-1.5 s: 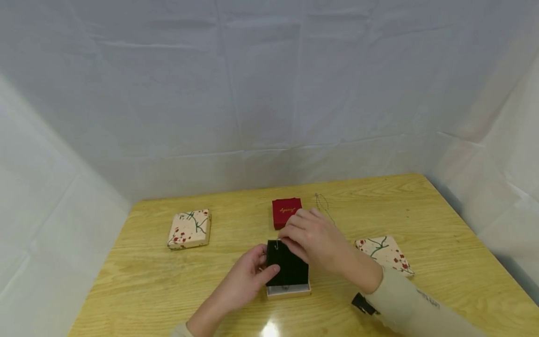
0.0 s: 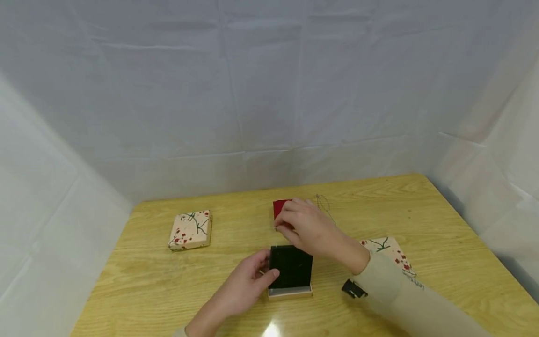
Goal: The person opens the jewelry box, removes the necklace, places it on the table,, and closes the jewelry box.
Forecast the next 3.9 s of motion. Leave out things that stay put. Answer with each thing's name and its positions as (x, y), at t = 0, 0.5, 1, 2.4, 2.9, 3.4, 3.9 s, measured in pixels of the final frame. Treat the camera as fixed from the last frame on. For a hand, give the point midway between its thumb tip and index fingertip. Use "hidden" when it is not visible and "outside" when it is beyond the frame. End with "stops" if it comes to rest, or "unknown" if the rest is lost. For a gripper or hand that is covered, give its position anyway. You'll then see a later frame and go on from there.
black foam jewelry insert: (291, 267) (291, 267) (290, 266) (285, 270) (283, 269) (278, 260) (277, 259)
silver pendant necklace: (277, 235) (280, 233) (288, 233) (297, 232) (301, 230) (307, 228) (317, 217)
left hand: (275, 260) (275, 261) (274, 262) (267, 260) (265, 258) (260, 253) (260, 251)
right hand: (270, 227) (273, 228) (279, 226) (293, 221) (297, 220) (304, 212) (319, 198)

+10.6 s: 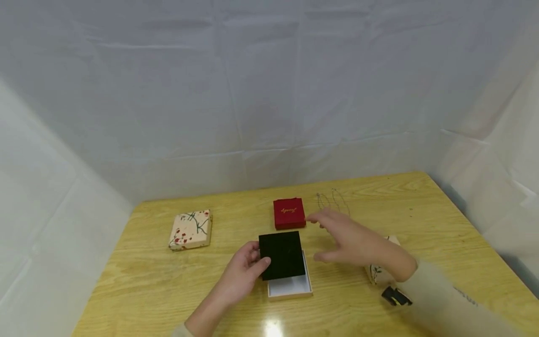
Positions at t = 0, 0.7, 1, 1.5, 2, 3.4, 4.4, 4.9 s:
black foam jewelry insert: (282, 256) (287, 258) (291, 257) (298, 261) (301, 266) (291, 272) stops
cream jewelry box base: (291, 283) (291, 283) (291, 283) (291, 283) (277, 278) (287, 275) stops
left hand: (262, 249) (267, 250) (265, 247) (265, 257) (267, 268) stops
right hand: (301, 235) (286, 257) (288, 256) (295, 261) (296, 266) (286, 272) stops

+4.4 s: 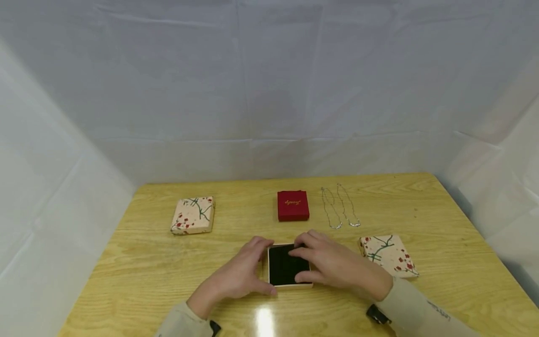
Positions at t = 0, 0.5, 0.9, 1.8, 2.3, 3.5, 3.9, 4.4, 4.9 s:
floral jewelry box lid: (389, 256) (389, 256) (389, 256) (389, 256) (389, 256) (389, 256) (386, 259) (383, 259) (374, 252)
right hand: (284, 262) (287, 262) (287, 264) (288, 258) (308, 247) (365, 251) (370, 256) (369, 255) (358, 248)

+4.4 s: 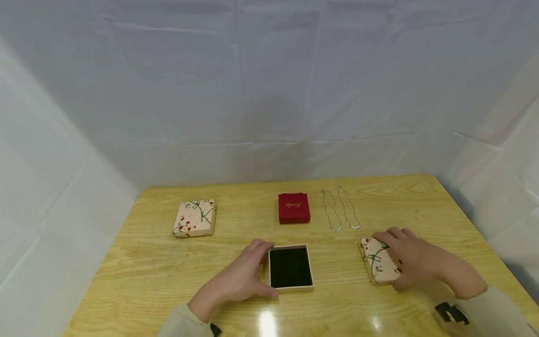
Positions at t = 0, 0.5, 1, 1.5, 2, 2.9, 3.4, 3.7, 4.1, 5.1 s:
cream jewelry box base: (291, 270) (291, 269) (292, 269) (291, 270) (281, 285) (284, 290) (284, 290) (284, 291) stops
floral jewelry box lid: (382, 259) (373, 252) (349, 250) (318, 253) (296, 257) (288, 263) stops
right hand: (370, 256) (358, 250) (334, 247) (307, 250) (288, 254) (280, 259) (279, 260) (279, 260) (282, 262) (283, 265)

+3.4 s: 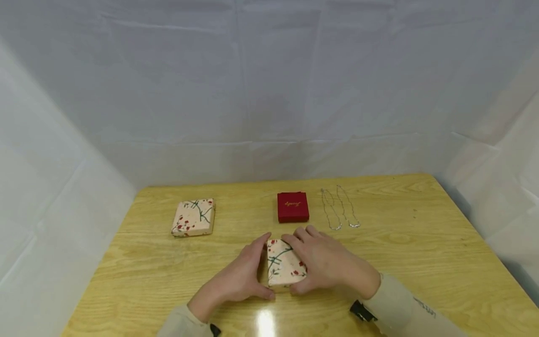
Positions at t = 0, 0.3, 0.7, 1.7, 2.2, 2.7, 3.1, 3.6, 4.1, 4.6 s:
cream jewelry box base: (283, 289) (283, 290) (285, 290) (287, 291) (290, 291) (290, 288) (287, 285) (281, 280) (266, 265) (253, 247)
floral jewelry box lid: (288, 262) (288, 262) (289, 265) (289, 267) (290, 266) (290, 264) (287, 260) (280, 255) (264, 241) (251, 225)
left hand: (266, 259) (266, 260) (266, 262) (269, 265) (269, 265) (270, 261) (271, 257) (265, 253) (249, 239) (237, 224)
right hand: (278, 259) (278, 259) (281, 261) (282, 264) (290, 263) (291, 261) (288, 257) (285, 251) (294, 243) (303, 251)

